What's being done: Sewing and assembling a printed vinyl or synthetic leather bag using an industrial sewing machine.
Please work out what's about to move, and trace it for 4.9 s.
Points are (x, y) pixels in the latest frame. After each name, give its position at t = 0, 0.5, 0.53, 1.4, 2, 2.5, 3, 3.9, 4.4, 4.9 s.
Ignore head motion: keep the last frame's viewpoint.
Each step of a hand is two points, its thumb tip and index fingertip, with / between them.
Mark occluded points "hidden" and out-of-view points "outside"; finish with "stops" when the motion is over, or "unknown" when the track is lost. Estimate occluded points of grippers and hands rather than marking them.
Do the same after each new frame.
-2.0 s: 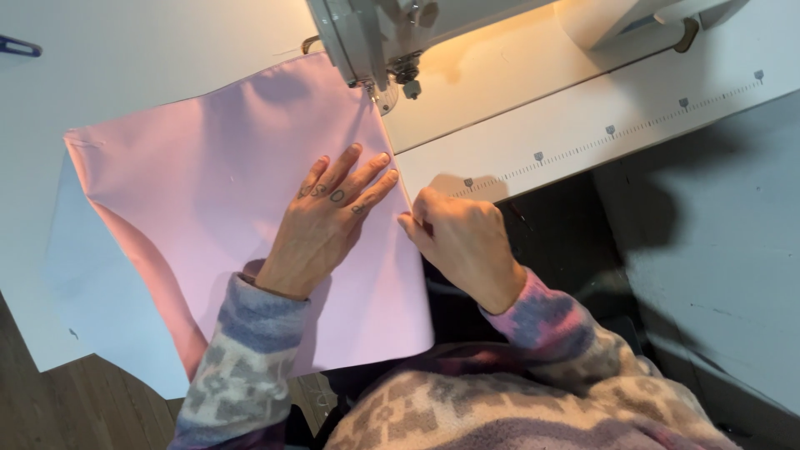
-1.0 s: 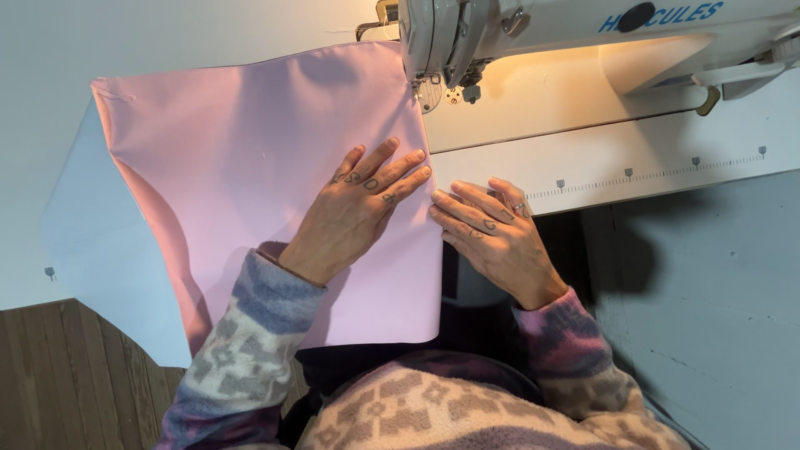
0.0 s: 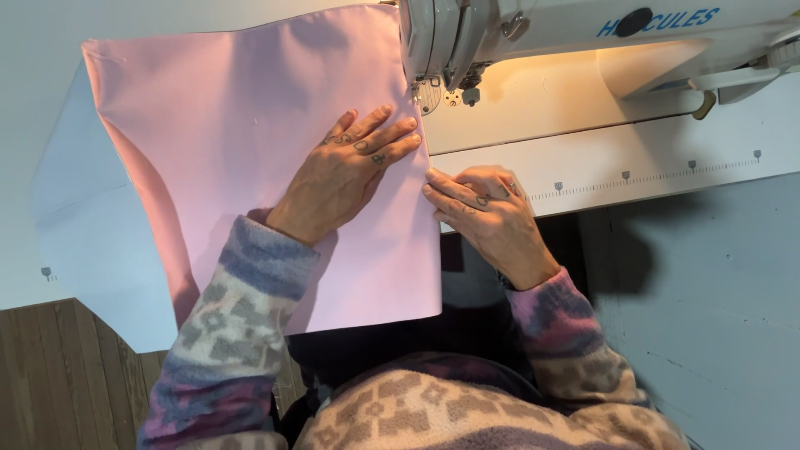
pink vinyl bag with white panel: (256, 175) (249, 145) (249, 143) (241, 111) (261, 140) (270, 149) (261, 156) (248, 130) (244, 139) (237, 140)
left hand: (384, 163)/(414, 136) (379, 125)/(406, 101) (379, 122)/(405, 100) (382, 113)/(404, 85) (395, 258)/(403, 242) (388, 254)/(398, 244) (404, 213)/(413, 184) (388, 206)/(419, 176) (389, 206)/(417, 178) (390, 210)/(420, 184)
right hand: (438, 221)/(424, 187) (435, 204)/(423, 173) (434, 202)/(423, 172) (440, 201)/(430, 169) (416, 247)/(445, 221) (421, 245)/(438, 233) (429, 250)/(440, 256) (457, 228)/(456, 209) (444, 223)/(423, 208) (459, 233)/(420, 226)

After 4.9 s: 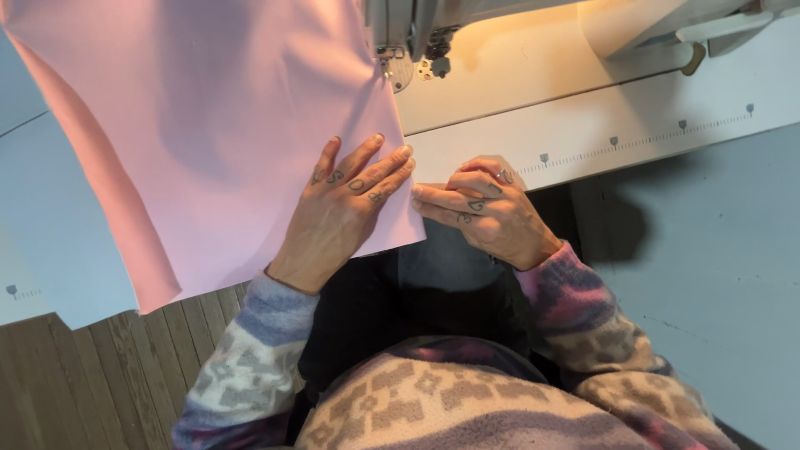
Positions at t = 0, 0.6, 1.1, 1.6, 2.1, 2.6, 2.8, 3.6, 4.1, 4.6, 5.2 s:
pink vinyl bag with white panel: (210, 122) (215, 122) (214, 96) (196, 75) (168, 65) (163, 64) (163, 62) (167, 57) (166, 54) (169, 60) (156, 83)
sewing machine reverse lever: (715, 27) (715, 27) (715, 27) (715, 27) (715, 27) (715, 27) (715, 27) outside outside outside outside
left hand: (378, 192)/(408, 163) (374, 188)/(401, 154) (375, 142)/(392, 113) (350, 86)/(371, 62) (318, 34)/(340, 17) (307, 18)/outside (301, 16)/outside (297, 6)/outside (300, 6)/outside (312, 17)/outside (311, 31)/(327, 0)
right hand: (451, 212)/(411, 206) (444, 203)/(416, 196) (444, 167)/(414, 159) (429, 118)/(396, 110) (413, 83)/(373, 71) (415, 92)/(378, 79) (422, 102)/(384, 90) (620, 28)/outside (641, 42)/(635, 12) (635, 39)/outside (630, 56)/(668, 7)

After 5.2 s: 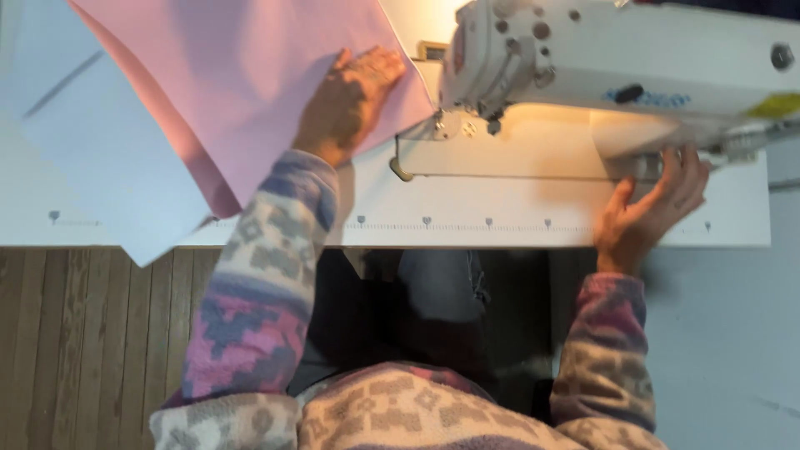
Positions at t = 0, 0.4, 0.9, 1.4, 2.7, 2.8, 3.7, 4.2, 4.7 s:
pink vinyl bag with white panel: (244, 81) (199, 137) (74, 269) (21, 284) (102, 266) (99, 268) (120, 267) stops
dark blue thread snips: hidden hidden hidden hidden (323, 226) (314, 237) (298, 265) stops
sewing machine reverse lever: (700, 159) (707, 187) (686, 204) (686, 204) (686, 204) (686, 204) hidden hidden hidden
left hand: (386, 84)/(405, 65) (359, 145)/(371, 105) (220, 233)/(187, 202) (177, 237)/(156, 205) (254, 245)/(244, 238) stops
right hand: (630, 184)/(666, 157) (624, 210)/(663, 185) (578, 243)/(615, 235) (152, 58)/(138, 41) (307, 235)/(332, 220) (301, 241)/(322, 234) (309, 264)/(304, 298) (308, 260)/(312, 300) (309, 258)/(312, 294)

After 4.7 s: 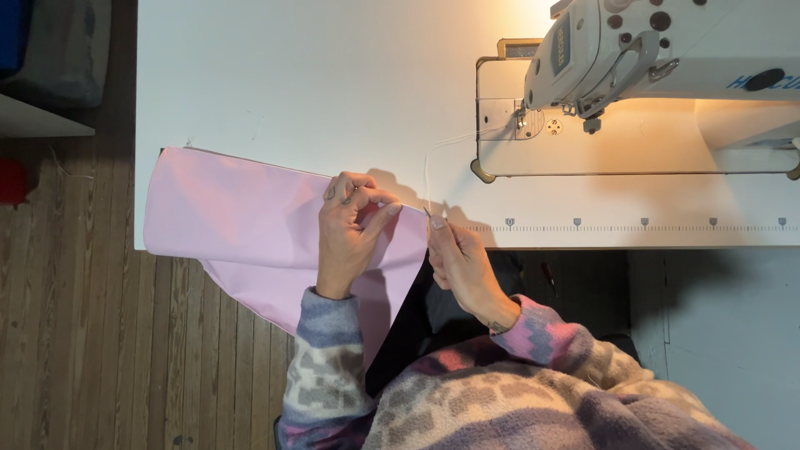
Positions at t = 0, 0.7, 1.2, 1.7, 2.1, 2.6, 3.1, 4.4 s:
pink vinyl bag with white panel: (288, 235) (287, 236) (286, 238) (256, 240) (255, 248) (227, 206) (243, 136) (255, 136)
dark blue thread snips: (432, 220) (432, 223) (440, 217) (482, 233) (467, 230) (499, 233) (544, 230) (461, 275)
left hand: (401, 206)/(390, 201) (400, 206)/(389, 201) (400, 207)/(389, 201) (236, 172)/(142, 189) (376, 188)/(318, 141) (325, 59)/(320, 98) (412, 225)/(426, 194) (284, 230)/(271, 235)
right hand: (440, 218)/(445, 253) (438, 221)/(444, 256) (450, 216)/(454, 252) (488, 221)/(480, 252) (472, 221)/(469, 254) (510, 220)/(499, 253) (560, 221)/(539, 252) (460, 281)/(471, 295)

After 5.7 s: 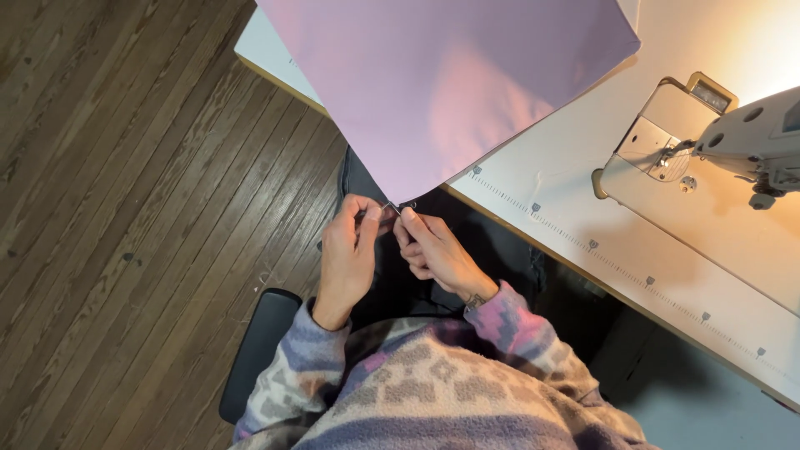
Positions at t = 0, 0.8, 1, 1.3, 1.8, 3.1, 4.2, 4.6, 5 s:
pink vinyl bag with white panel: (444, 56) (444, 59) (448, 59) (448, 59) (448, 59) (435, 18) (519, 27) (472, 59) (455, 81)
dark blue thread snips: (400, 214) (394, 215) (410, 225) (423, 249) (453, 240) (475, 268) (478, 271) (447, 243) (386, 200)
left hand: (374, 207)/(377, 213) (381, 214)/(382, 217) (315, 209)/(312, 216) (385, 225)/(366, 188) (396, 215)/(398, 206) (382, 98)/(387, 59) (359, 117)/(369, 120) (315, 191)/(326, 195) (313, 204)/(322, 209)
right hand: (407, 210)/(409, 245) (401, 208)/(408, 239) (413, 224)/(425, 254) (427, 251)/(439, 270) (457, 242)/(470, 266) (468, 269)/(482, 273) (467, 271)/(478, 278) (453, 245)/(451, 273) (386, 200)/(386, 230)

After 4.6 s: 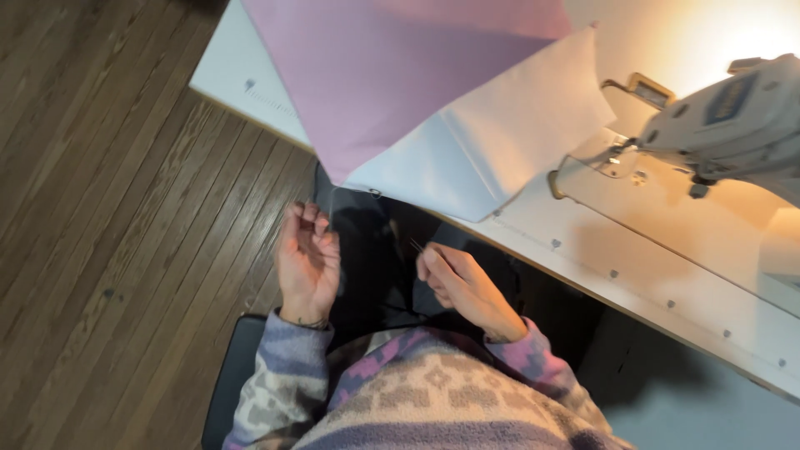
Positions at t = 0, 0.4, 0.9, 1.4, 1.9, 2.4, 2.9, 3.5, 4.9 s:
pink vinyl bag with white panel: (425, 75) (408, 96) (402, 89) (402, 89) (402, 89) (402, 89) (402, 89) (402, 89) (388, 56)
dark blue thread snips: (421, 251) (359, 214) (364, 202) (369, 269) (392, 239) (346, 206) (351, 246) (403, 295) (514, 228)
left hand: (288, 210)/(299, 213) (286, 223)/(296, 227) (280, 227)/(286, 229) (370, 207)/(371, 195) (329, 242)/(328, 245) (309, 273)/(304, 276) (171, 307)/(172, 301) (336, 226)/(316, 181) (443, 160)/(446, 138)
right hand: (426, 253)/(428, 281) (359, 214)/(361, 243) (367, 201)/(370, 233) (372, 273)/(388, 289) (392, 240)/(403, 267) (348, 205)/(350, 235) (355, 237)/(367, 265) (398, 305)/(407, 302) (507, 230)/(512, 232)

